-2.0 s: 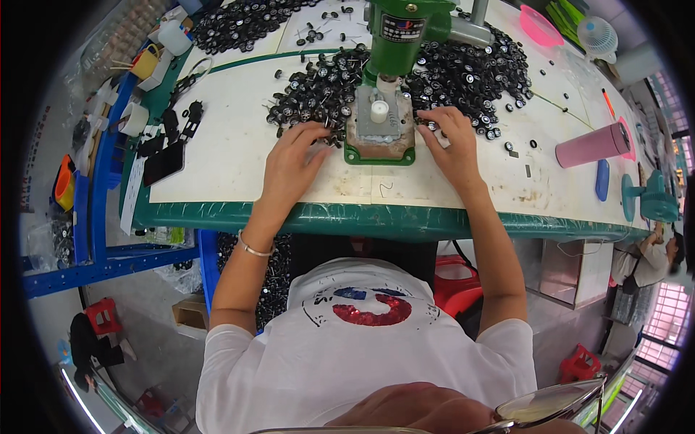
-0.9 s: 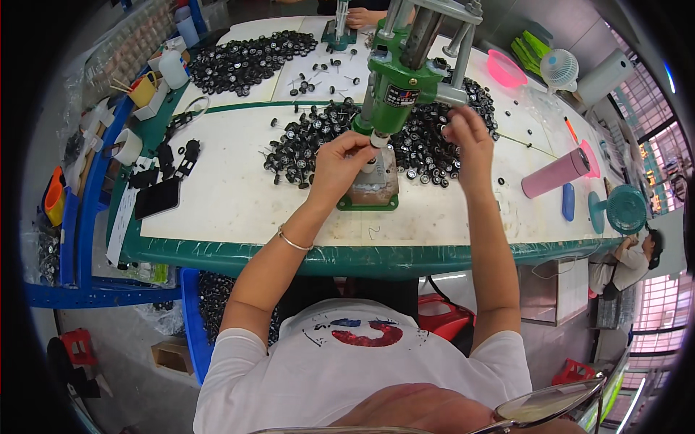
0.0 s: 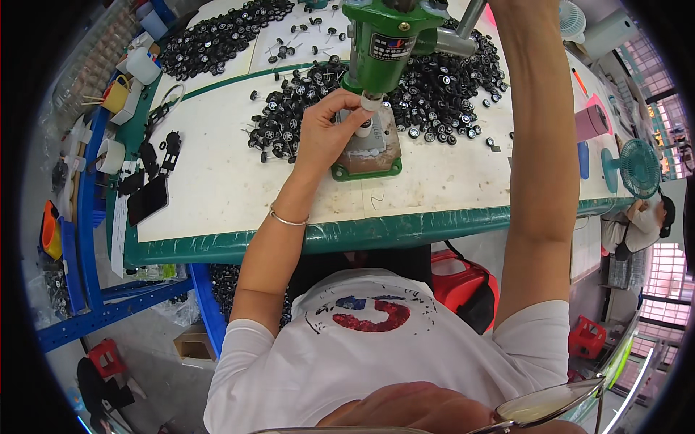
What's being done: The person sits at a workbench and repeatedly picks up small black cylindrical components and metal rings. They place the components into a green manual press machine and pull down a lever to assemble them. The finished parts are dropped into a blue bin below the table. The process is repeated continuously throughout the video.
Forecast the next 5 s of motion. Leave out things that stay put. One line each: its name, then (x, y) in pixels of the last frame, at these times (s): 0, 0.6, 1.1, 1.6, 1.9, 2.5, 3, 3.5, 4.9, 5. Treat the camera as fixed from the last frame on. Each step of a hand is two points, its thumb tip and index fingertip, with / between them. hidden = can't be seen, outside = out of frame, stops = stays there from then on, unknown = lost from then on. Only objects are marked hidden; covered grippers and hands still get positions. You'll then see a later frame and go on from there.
metal press lever with red knob: (472, 15) (488, 24) (518, 21) (538, 19) (524, 33) (463, 4) (458, 10) (453, 16) (470, 12) (468, 12)
bunch of black wheels on axles: (364, 117) (365, 116) (364, 116) (368, 105) (368, 111) (289, 105) (320, 128) (298, 117) (341, 109) (339, 112)
small black toy wheel: hidden hidden hidden hidden hidden hidden (414, 132) (417, 119) (364, 123) (364, 123)
left hand: (370, 112)/(369, 108) (369, 116)/(367, 111) (367, 120)/(362, 114) (378, 115)/(375, 107) (381, 120)/(377, 105) (306, 110)/(308, 99) (333, 134)/(325, 120) (323, 120)/(323, 102) (374, 113)/(372, 106) (372, 113)/(369, 107)

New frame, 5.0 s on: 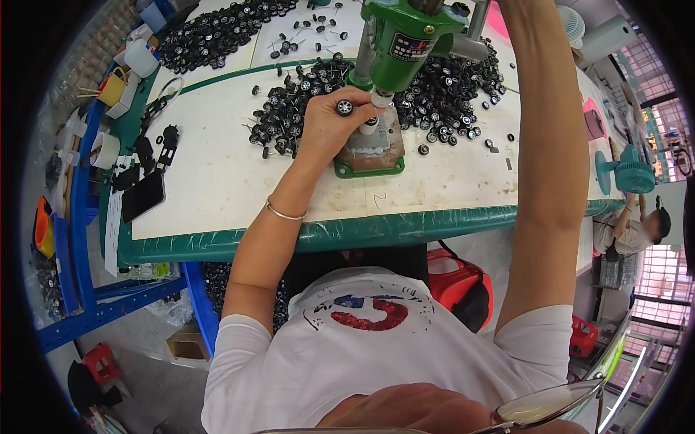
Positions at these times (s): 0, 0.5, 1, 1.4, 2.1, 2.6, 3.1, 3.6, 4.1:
metal press lever with red knob: (479, 17) (523, 37) (494, 18) (477, 22) stops
bunch of black wheels on axles: (345, 109) (344, 112) (344, 108) (291, 135) (295, 160) (305, 127) (303, 150) (340, 139) (345, 118)
small black toy wheel: (424, 150) (424, 150) (424, 150) (424, 150) (421, 153) (373, 115) stops
left hand: (378, 111)/(376, 104) (376, 115)/(374, 109) (374, 105)/(376, 89) (320, 137)/(317, 130) (304, 161)/(308, 151) (317, 131)/(308, 119) (313, 133)/(314, 119) (351, 136)/(354, 132) (363, 124)/(359, 119)

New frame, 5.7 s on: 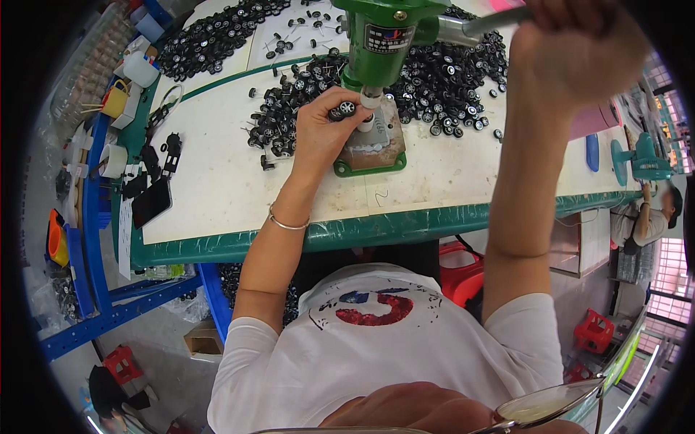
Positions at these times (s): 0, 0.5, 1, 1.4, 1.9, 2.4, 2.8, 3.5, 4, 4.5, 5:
metal press lever with red knob: (513, 16) (465, 6) (465, 4) (465, 4) (465, 4) (465, 4) (465, 4) outside (492, 1) outside outside
bunch of black wheels on axles: (344, 110) (342, 99) (282, 155) (295, 167) (312, 162) (293, 145) (339, 106) (343, 100) (345, 104) (347, 98) (261, 144)
small black toy wheel: hidden hidden hidden (436, 133) (408, 117) (364, 116) (364, 117) (364, 117) (364, 117) (368, 115) hidden
left hand: (369, 112)/(366, 101) (364, 100)/(364, 84) (303, 141)/(308, 128) (293, 154)/(304, 142) (320, 161)/(321, 146) (305, 128)/(307, 123) (360, 112)/(360, 107) (371, 107)/(368, 94) (369, 109)/(366, 97) (371, 107)/(369, 98) (278, 135)/(276, 134)

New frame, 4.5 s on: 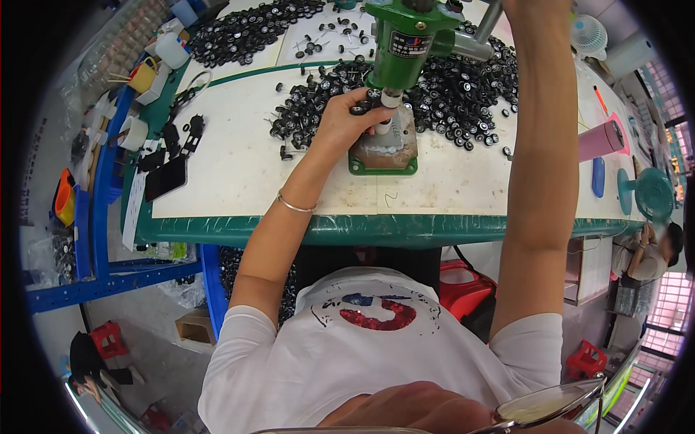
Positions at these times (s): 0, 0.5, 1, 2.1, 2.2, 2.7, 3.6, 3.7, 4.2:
metal press lever with red knob: (490, 20) (483, 10) (483, 10) (483, 10) (483, 10) (483, 10) (499, 16) (517, 26) (486, 3)
bunch of black wheels on axles: (367, 103) (282, 136) (326, 156) (349, 108) (349, 108) (373, 99) (371, 105) (372, 106) (361, 97)
small black toy wheel: hidden hidden (457, 138) (384, 118) (383, 119) (385, 120) (385, 120) (385, 120) (376, 115)
left hand: (389, 114)/(387, 105) (300, 129)/(297, 129) (338, 157)/(331, 155) (370, 115)/(368, 112) (372, 115)/(369, 111) (394, 112)/(392, 102) (390, 116)/(386, 106) (390, 118)/(386, 107) (377, 98)/(376, 90)

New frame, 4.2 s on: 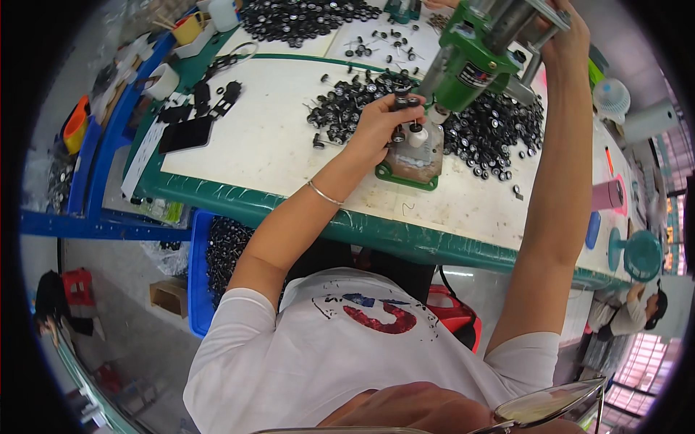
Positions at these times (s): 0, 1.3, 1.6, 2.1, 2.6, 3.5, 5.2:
small black toy wheel: hidden (486, 174) (489, 170) (421, 132) (420, 134) (420, 134) hidden
black wheel on metal axle: hidden (336, 137) (330, 125) (397, 122) (428, 120) (423, 125) (389, 116)
left hand: (419, 113)/(418, 105) (329, 142)/(330, 135) (333, 134)/(329, 129) (391, 127)/(391, 119) (421, 129)/(420, 120) (427, 129)/(428, 124) (402, 122)/(404, 115)
right hand: outside/(560, 0) (480, 180)/(488, 175) (479, 170)/(484, 166) (420, 141)/(420, 126) (457, 124)/(461, 106) (597, 2)/(588, 14) (577, 56)/(573, 52)

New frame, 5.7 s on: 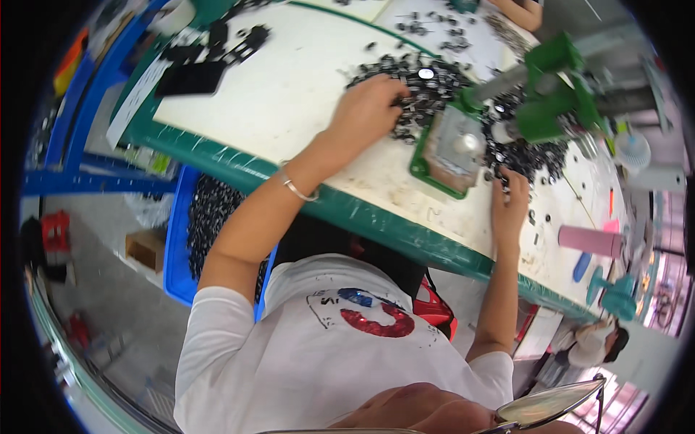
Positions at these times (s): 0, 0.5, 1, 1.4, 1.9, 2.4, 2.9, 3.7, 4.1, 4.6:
metal press lever with red knob: hidden (595, 110) (595, 110) (595, 110) (596, 123) (644, 196) (607, 119) (599, 125) stops
black wheel on metal axle: (400, 100) (397, 108) (439, 110) (476, 132) (473, 133) (470, 136) (464, 119) (394, 131) (379, 88) (419, 105)
small black toy wheel: (503, 176) (498, 148) (468, 141) (468, 145) (468, 145) (468, 145) (453, 131) hidden hidden hidden
small black toy wheel: hidden hidden hidden hidden hidden hidden hidden (484, 174) (492, 168) (461, 138)
black wheel on metal axle: hidden hidden hidden hidden hidden hidden hidden (407, 136) (420, 106) (459, 118)
left hand: (398, 109)/(404, 94) (395, 104)/(394, 96) (439, 120)/(441, 109) (472, 139)/(475, 134) (476, 140)/(478, 134) (472, 141)/(474, 134) (466, 119)/(472, 106) (403, 142)/(404, 130) (418, 102)/(417, 103) (455, 130)/(455, 125)
right hand: (500, 182)/(505, 171) (496, 155)/(494, 145) (467, 133)/(462, 126) (577, 130)/(565, 118) unknown

